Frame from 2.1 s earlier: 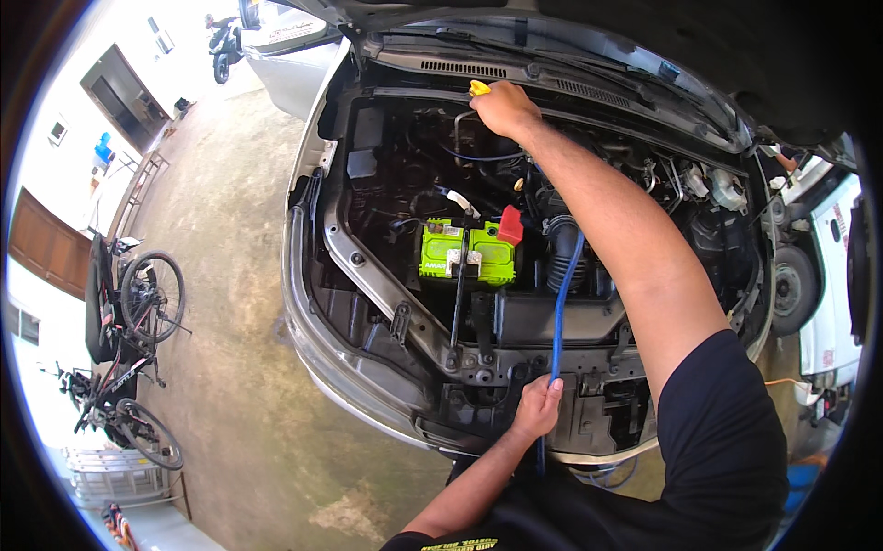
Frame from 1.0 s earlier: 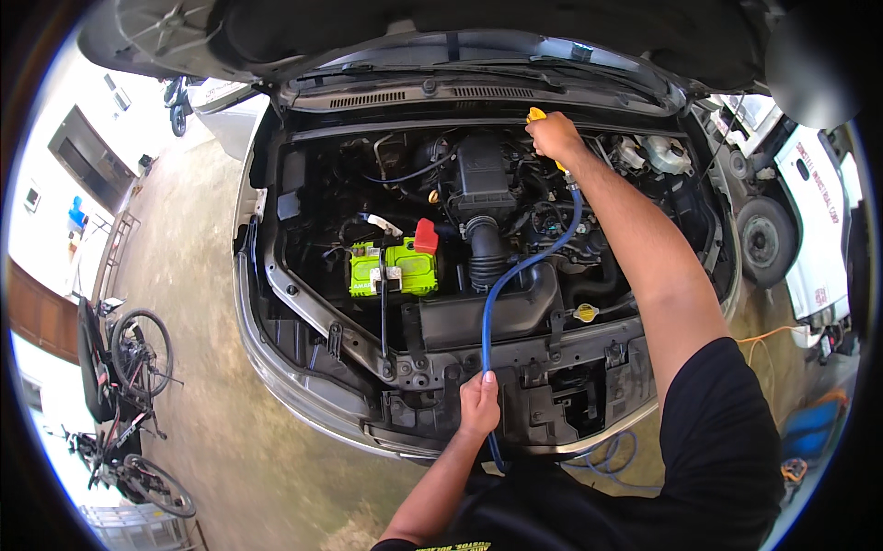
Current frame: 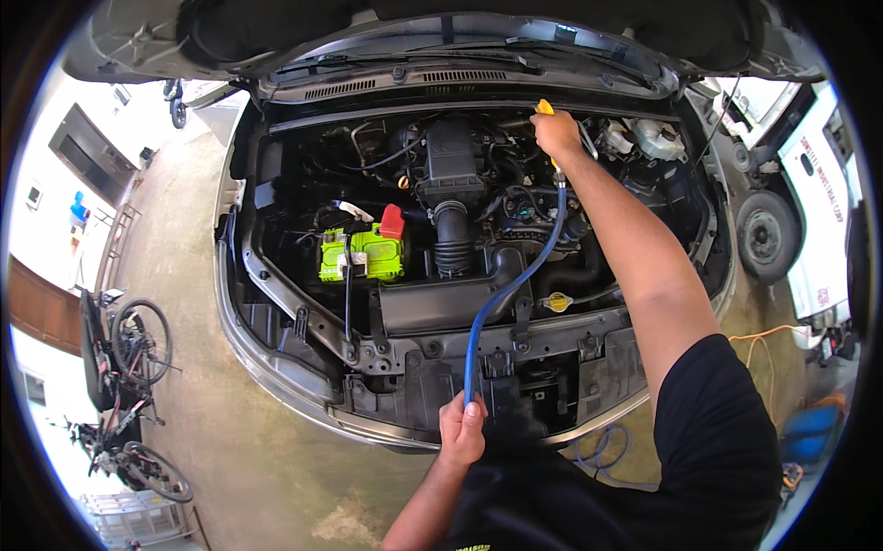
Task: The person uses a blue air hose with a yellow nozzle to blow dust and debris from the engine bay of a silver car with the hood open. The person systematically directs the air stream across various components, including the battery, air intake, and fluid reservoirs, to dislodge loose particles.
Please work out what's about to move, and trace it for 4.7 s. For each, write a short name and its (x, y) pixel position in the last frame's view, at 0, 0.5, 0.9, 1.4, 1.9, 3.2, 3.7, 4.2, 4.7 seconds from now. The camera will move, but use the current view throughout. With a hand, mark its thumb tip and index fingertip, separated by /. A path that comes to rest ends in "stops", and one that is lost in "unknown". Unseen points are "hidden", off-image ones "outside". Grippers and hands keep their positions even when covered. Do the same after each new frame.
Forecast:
yellow air blow gun: (546, 113) (548, 119) (561, 122) (550, 116) (583, 122) (639, 124) (656, 124) (672, 126) (676, 127)
blue air hose: (502, 292) (514, 289) (531, 286) (558, 281) (607, 282) (637, 270) (646, 265) (665, 260) (667, 257)
left hand: (473, 403)/(481, 414) (479, 397)/(477, 414) (505, 391)/(491, 407) (552, 387)/(536, 405) (608, 387)/(593, 408) (634, 368)/(621, 384) (637, 362)/(628, 375) (661, 351)/(652, 362) (661, 348)/(652, 357)
right hand: (533, 118)/(538, 122) (541, 125)/(551, 127) (555, 129)/(566, 129) (549, 124)/(555, 125) (584, 129)/(587, 130) (640, 131)/(638, 132) (656, 132)/(654, 132) (672, 134)/(670, 134) (677, 134)/(675, 134)

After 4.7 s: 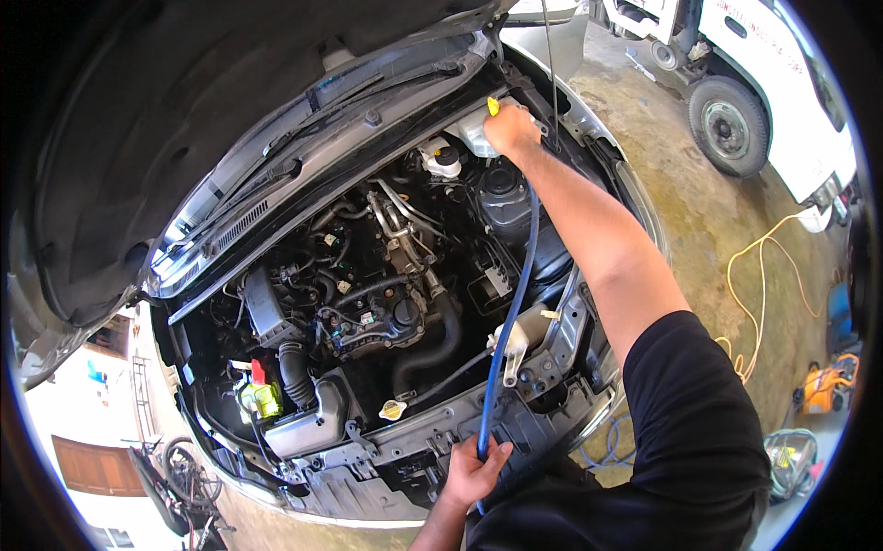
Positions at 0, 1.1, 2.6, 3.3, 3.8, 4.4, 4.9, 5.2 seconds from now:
yellow air blow gun: (494, 107) (412, 159) (334, 203) (448, 152) (530, 129) (540, 125) (515, 132) (515, 135)
blue air hose: (510, 317) (448, 372) (398, 401) (447, 391) (531, 342) (563, 316) (558, 320) (550, 328)
left hand: (509, 445)/(493, 459) (461, 474)/(451, 489) (426, 492)/(421, 506) (454, 494)/(442, 506) (543, 455)/(528, 471) (573, 429)/(559, 446) (573, 423)/(557, 441) (566, 424)/(552, 443)
right hand: (495, 118)/(501, 115) (398, 172)/(410, 180) (321, 217)/(329, 220) (432, 166)/(449, 166) (514, 131)/(518, 141) (527, 128)/(530, 136) (503, 142)/(512, 149) (504, 148)/(511, 156)

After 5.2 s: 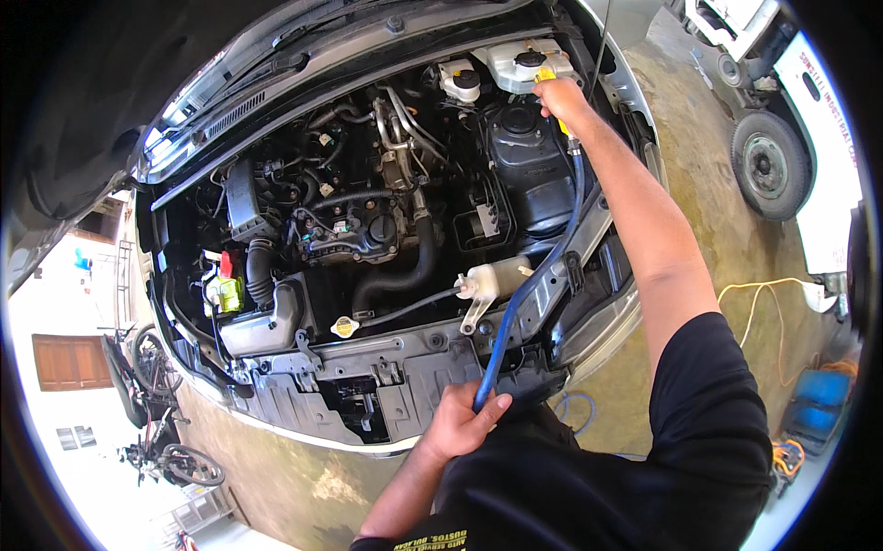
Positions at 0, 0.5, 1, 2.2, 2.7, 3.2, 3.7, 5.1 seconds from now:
yellow air blow gun: (546, 80) (567, 78) (595, 69) (493, 79) (483, 73) (518, 76) (491, 88) (496, 98)
blue air hose: (521, 291) (522, 292) (515, 274) (489, 289) (477, 281) (495, 291) (482, 283) (461, 311)
left hand: (508, 398)/(488, 412) (506, 398)/(486, 413) (513, 397)/(493, 409) (489, 395)/(466, 411) (487, 398)/(464, 409) (487, 398)/(464, 409) (482, 401)/(462, 412) (472, 419)/(453, 432)
right hand: (531, 89)/(536, 99) (551, 82)/(557, 95) (576, 69)/(576, 77) (477, 88)/(485, 98) (469, 83)/(475, 91) (503, 85)/(507, 91) (477, 98)/(483, 107) (481, 107)/(487, 114)

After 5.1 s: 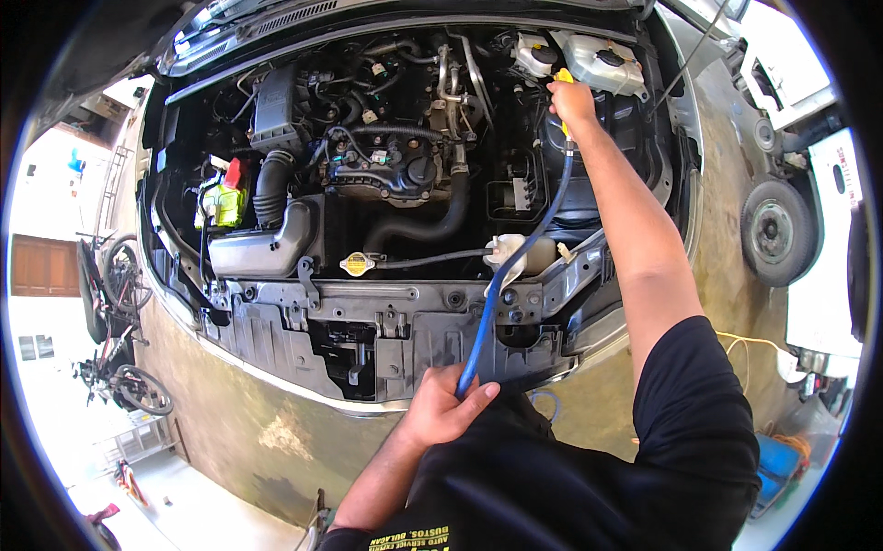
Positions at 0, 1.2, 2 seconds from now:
yellow air blow gun: (564, 81) (486, 195) (565, 271)
blue air hose: (504, 270) (305, 311) (378, 352)
left hand: (493, 388)/(467, 400) (292, 353)/(297, 367) (346, 381)/(347, 397)
right hand: (548, 85)/(550, 93) (468, 188)/(469, 192) (545, 264)/(544, 254)

